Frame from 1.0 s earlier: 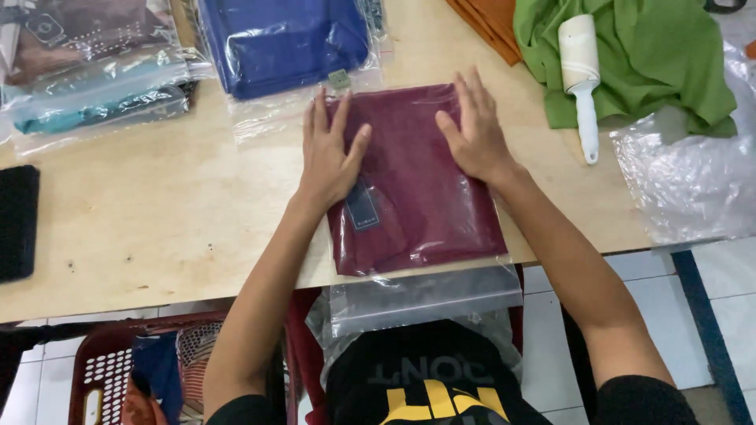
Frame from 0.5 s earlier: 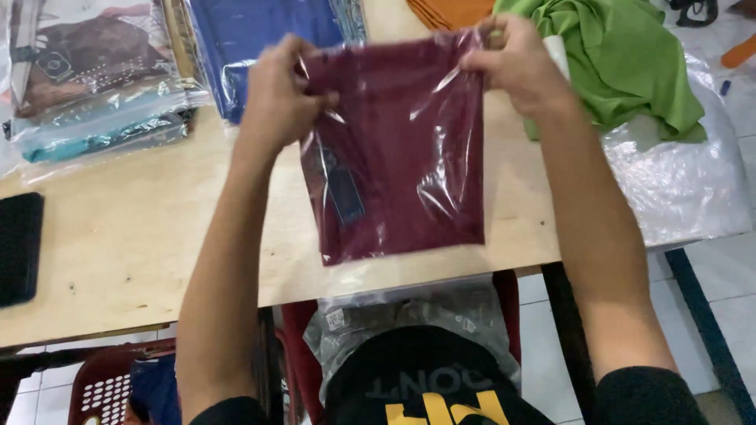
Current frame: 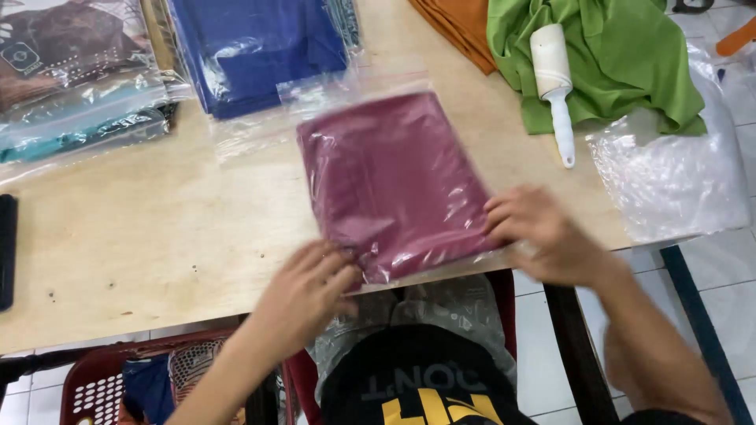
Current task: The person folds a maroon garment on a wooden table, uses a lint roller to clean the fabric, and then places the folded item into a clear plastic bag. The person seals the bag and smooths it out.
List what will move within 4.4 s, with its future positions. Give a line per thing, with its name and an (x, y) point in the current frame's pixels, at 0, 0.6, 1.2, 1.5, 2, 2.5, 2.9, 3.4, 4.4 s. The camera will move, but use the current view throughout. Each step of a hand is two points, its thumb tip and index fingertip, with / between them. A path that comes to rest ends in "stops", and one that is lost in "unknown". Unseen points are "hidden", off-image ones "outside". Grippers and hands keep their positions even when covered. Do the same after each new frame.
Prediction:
left hand: (356, 297)/(359, 268) (402, 201)/(373, 147) (378, 85)/(355, 50) (368, 81)/(341, 50) (368, 86)/(341, 57) (372, 85)/(340, 57) (371, 74)/(340, 43) (392, 187)/(362, 130) (346, 148)/(292, 118)
right hand: (498, 250)/(494, 243) (391, 219)/(401, 160) (396, 90)/(397, 77) (374, 85)/(388, 44) (371, 89)/(383, 60) (381, 76)/(388, 31) (375, 224)/(395, 166) (382, 226)/(400, 168) (418, 105)/(448, 84)

